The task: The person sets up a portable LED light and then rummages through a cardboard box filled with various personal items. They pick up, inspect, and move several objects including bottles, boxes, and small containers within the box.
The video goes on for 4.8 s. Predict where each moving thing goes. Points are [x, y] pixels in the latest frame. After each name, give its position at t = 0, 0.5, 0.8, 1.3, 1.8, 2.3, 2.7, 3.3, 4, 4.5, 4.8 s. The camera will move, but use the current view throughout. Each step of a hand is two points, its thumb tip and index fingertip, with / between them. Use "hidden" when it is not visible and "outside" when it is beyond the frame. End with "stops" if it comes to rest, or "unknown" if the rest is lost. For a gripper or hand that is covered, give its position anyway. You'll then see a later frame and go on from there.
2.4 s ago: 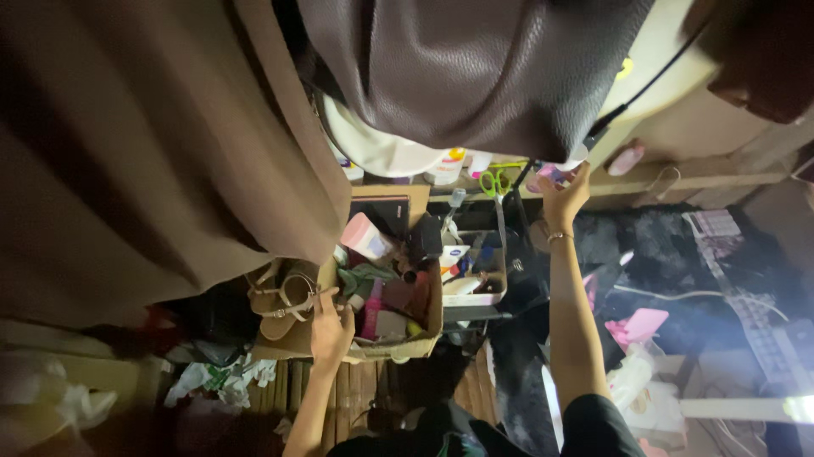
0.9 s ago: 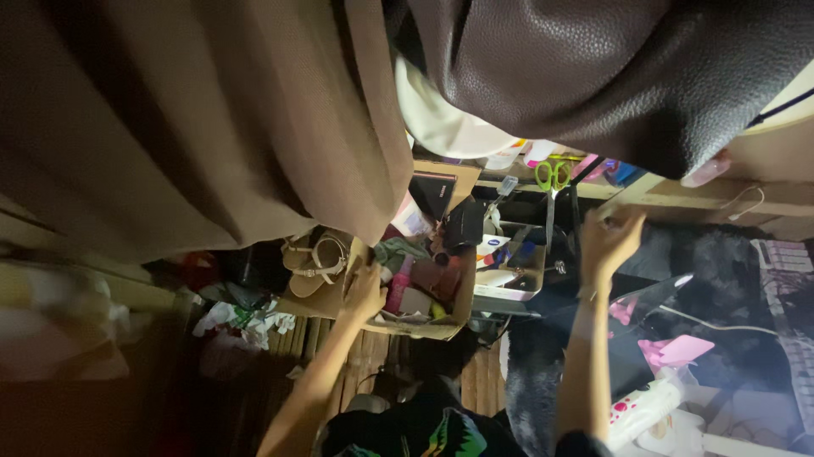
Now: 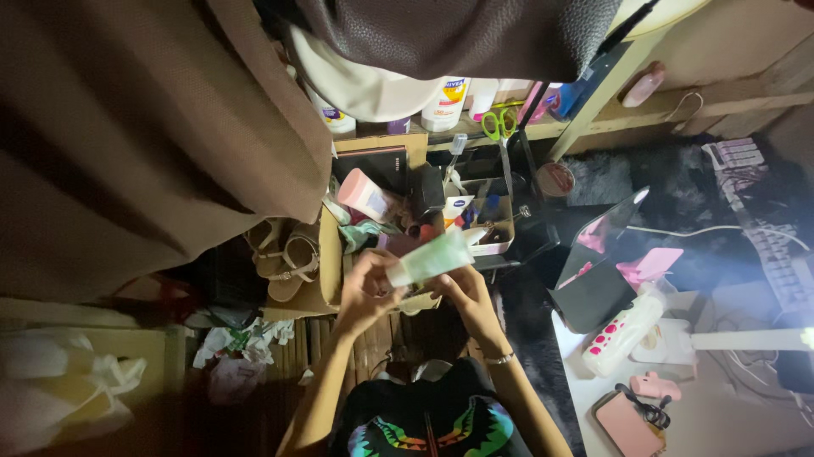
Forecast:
translucent green tube: [432, 258] [440, 277] [439, 282] [521, 193] [497, 198] [498, 203] stops
mint green cloth: [361, 234] [361, 234] [361, 234] [361, 234] [361, 234] [361, 234] [362, 225] [351, 242] [489, 290] [730, 408] [654, 373]
pale pink lotion bottle: [365, 197] [365, 197] [365, 197] [365, 197] [365, 197] [365, 197] [365, 197] [365, 197] [365, 197] [351, 219] [361, 221]
left hand: [402, 283]/[394, 264] [401, 295]/[400, 300] [406, 307]/[404, 313] [376, 278]/[358, 259] [365, 275]/[361, 273] [371, 260]/[361, 254] [374, 237]/[356, 228] [357, 236]/[357, 232] [370, 269]/[364, 264] [359, 227]/[346, 210] [363, 236]/[339, 214]
right hand: [443, 277]/[436, 270] [452, 291]/[443, 251] [443, 295]/[442, 244] [516, 199]/[522, 178] [499, 202]/[492, 197] [470, 209]/[464, 204] [396, 270]/[398, 265] [390, 266]/[396, 241] [518, 283]/[512, 273] [742, 406]/[754, 415] [660, 376]/[691, 381]

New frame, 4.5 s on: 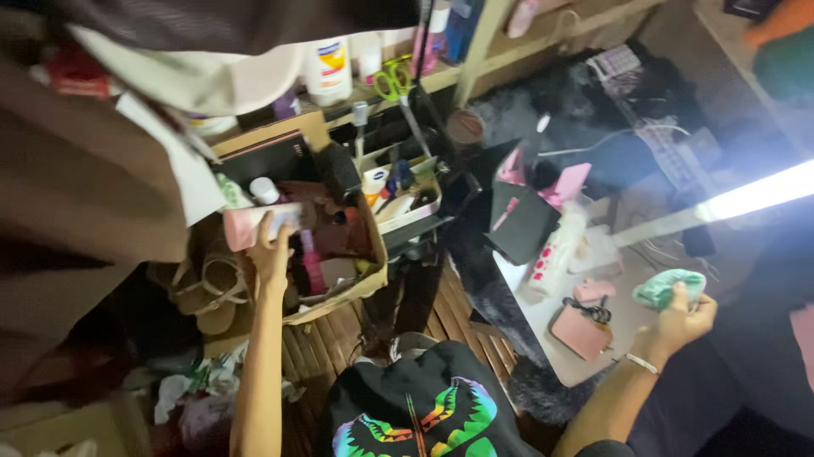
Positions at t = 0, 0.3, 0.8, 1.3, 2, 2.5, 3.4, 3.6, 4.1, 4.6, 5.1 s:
mint green cloth: [669, 288] [603, 278] [589, 281] stops
pale pink lotion bottle: [261, 225] [260, 227] [210, 351] [262, 306] [456, 290] [410, 214] [278, 184] [253, 178] stops
clear mist bottle with pink cap: hidden hidden hidden hidden hidden hidden hidden hidden hidden [306, 228] [346, 137]
left hand: [292, 225]/[273, 212] [296, 235]/[264, 219] [354, 308]/[350, 287] [374, 300]/[347, 278] [326, 212]/[314, 193] [327, 215]/[299, 196] [327, 219]/[303, 208] [339, 221]/[317, 212] [332, 216]/[312, 212] [331, 244]/[318, 228] [306, 267]/[296, 261]
right hand: [679, 282]/[690, 286] [610, 278]/[636, 274] [377, 293]/[374, 253] [390, 306]/[381, 266] [489, 304]/[495, 273] [450, 239]/[459, 202] [307, 163]/[308, 154] [311, 187]/[306, 160] [421, 283]/[421, 272] [358, 226]/[356, 206] [378, 133]/[383, 127]

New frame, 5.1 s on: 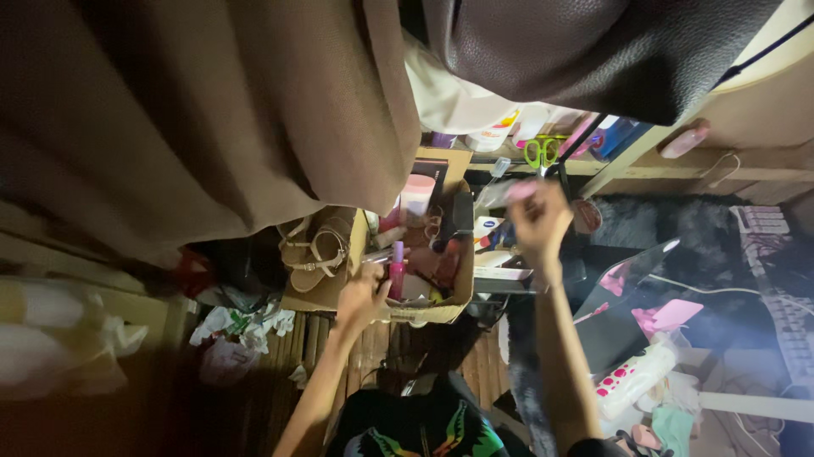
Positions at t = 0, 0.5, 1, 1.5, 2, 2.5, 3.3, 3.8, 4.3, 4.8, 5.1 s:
clear mist bottle with pink cap: [509, 194] [531, 123] [531, 115] [520, 130] stops
pink flower hair clip: hidden hidden hidden hidden [418, 226] [354, 261] [377, 275] [388, 285] stops
hot pink spray bottle with purple cap: [397, 273] [397, 273] [397, 273] [397, 273] [397, 273] [397, 273] [395, 270] [427, 238] [451, 260] [498, 306] [528, 320]
left hand: [388, 279]/[381, 270] [389, 279]/[387, 276] [389, 277]/[386, 276] [416, 251]/[408, 241] [426, 234]/[424, 226] [356, 256]/[344, 252] [388, 287]/[382, 267] [397, 293]/[386, 271] [405, 298]/[389, 274] [411, 211]/[427, 190] [423, 211]/[419, 185]
right hand: [512, 197]/[520, 194] [530, 125]/[537, 115] [528, 122]/[542, 108] [496, 249]/[500, 238] [536, 351]/[538, 345] [448, 302]/[448, 294] [393, 253]/[394, 243] [442, 227]/[442, 214] [481, 243]/[486, 233] [527, 305]/[535, 295] [555, 324]/[565, 314]

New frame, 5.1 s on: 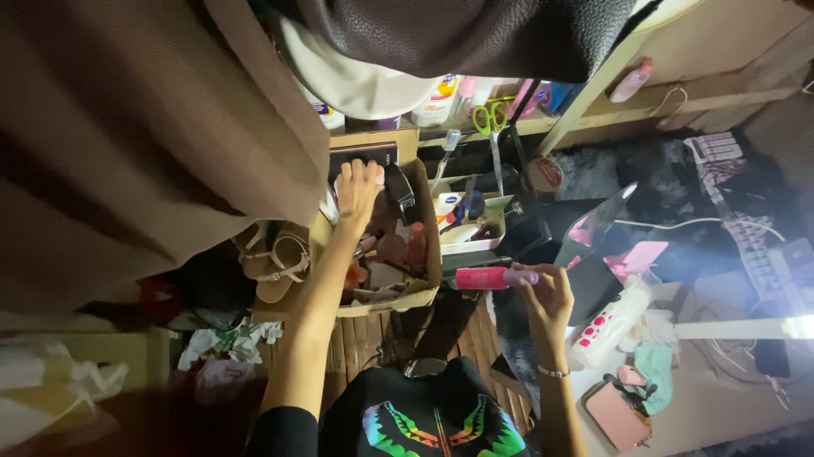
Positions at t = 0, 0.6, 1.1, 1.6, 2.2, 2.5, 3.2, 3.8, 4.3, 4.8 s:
pink flower hair clip: [356, 273] [356, 273] [356, 273] [347, 267] [337, 261] [331, 257] [328, 258] [335, 262] [334, 264] [346, 259]
hot pink spray bottle with purple cap: [491, 278] [452, 228] [397, 201] [389, 197] [391, 190] stops
small red bottle with orange cap: [416, 244] [409, 232] [374, 198] [374, 194] [375, 202] stops
white charger plug: [384, 274] [384, 274] [384, 274] [384, 274] hidden hidden [397, 233] [412, 234] [417, 256] [570, 323]
left hand: [380, 187]/[370, 161] [417, 237]/[411, 224] [370, 194]/[371, 186] [369, 206]/[367, 178] [383, 229]/[376, 216] [378, 251]/[369, 234] [366, 244]/[364, 244] [373, 256]/[371, 254] [371, 256]/[367, 254] [377, 260]/[373, 257]
right hand: [520, 277]/[528, 266] [471, 230]/[483, 220] [401, 199]/[401, 185] [395, 194]/[389, 187] [400, 227]/[399, 223] [388, 221]/[386, 220] [414, 227]/[403, 216] [432, 246]/[412, 216] [440, 258]/[414, 247] [559, 320]/[564, 309]

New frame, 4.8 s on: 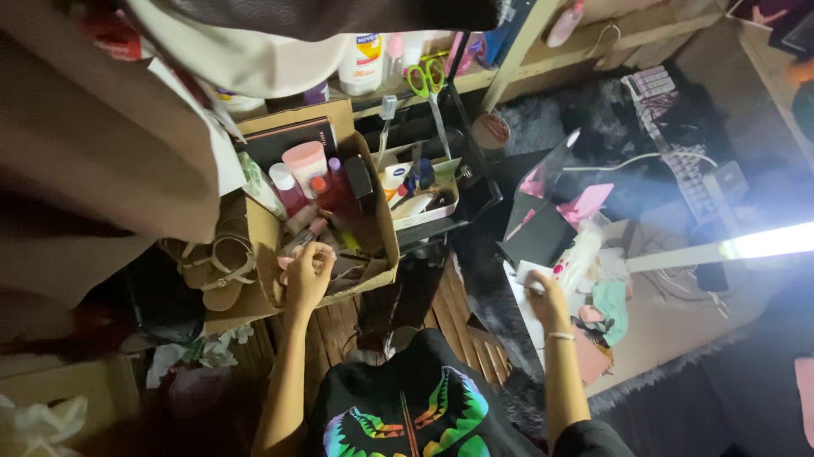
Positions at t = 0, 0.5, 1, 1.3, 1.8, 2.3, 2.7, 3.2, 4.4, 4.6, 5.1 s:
white charger plug: [533, 275] [531, 245] stops
white bottle with orange cap: hidden hidden hidden hidden [334, 220] [350, 216] [380, 203] [385, 198] [429, 204] [428, 182] [425, 132]
left hand: [331, 254]/[326, 251] [325, 253]/[321, 253] [284, 258]/[271, 246] [276, 259]/[259, 247] [277, 252]/[263, 246] [290, 247]/[278, 244] [294, 249]/[281, 245] stops
right hand: [523, 275]/[527, 263] [521, 240]/[533, 233] [391, 240]/[389, 237] [326, 246]/[327, 243] [329, 224]/[344, 216] [365, 238]/[341, 221] [394, 226]/[358, 216] [433, 151]/[408, 150] [398, 210]/[386, 189] [426, 229]/[417, 200] [414, 152]/[418, 125]

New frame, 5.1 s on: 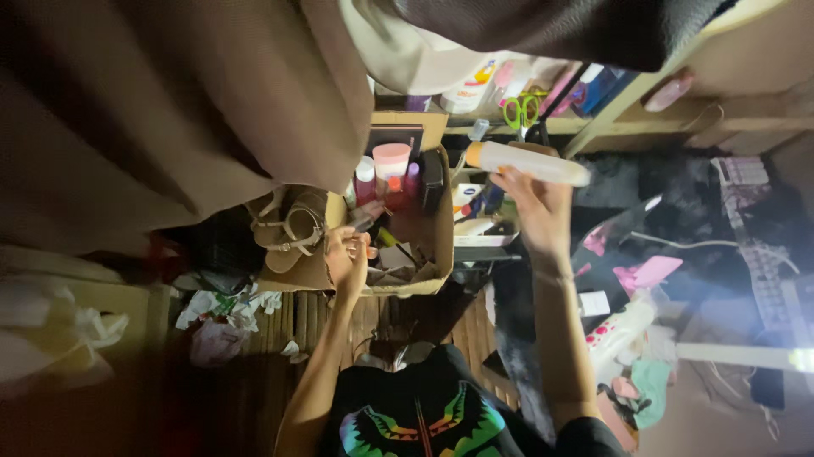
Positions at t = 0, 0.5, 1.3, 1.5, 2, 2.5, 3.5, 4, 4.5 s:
white bottle with orange cap: [528, 164] [457, 90] [439, 97] [440, 99] hidden hidden hidden hidden hidden
round pink perfume bottle: [410, 226] [410, 226] [410, 226] [410, 226] [410, 226] [406, 211] [453, 216] [488, 270] [490, 332]
left hand: [363, 235]/[352, 229] [364, 229]/[354, 225] [365, 229]/[357, 222] [365, 228]/[356, 222] [365, 228]/[356, 223] [365, 228]/[360, 226] [367, 231]/[364, 231] [355, 231]/[360, 232] [411, 271]/[410, 259]
right hand: [512, 179]/[523, 156] [444, 90]/[459, 77] [438, 99]/[442, 101] [435, 96]/[441, 107] [433, 94]/[441, 104] [391, 216]/[403, 204] [478, 236]/[439, 195] [513, 240]/[483, 241] [516, 329]/[484, 309]

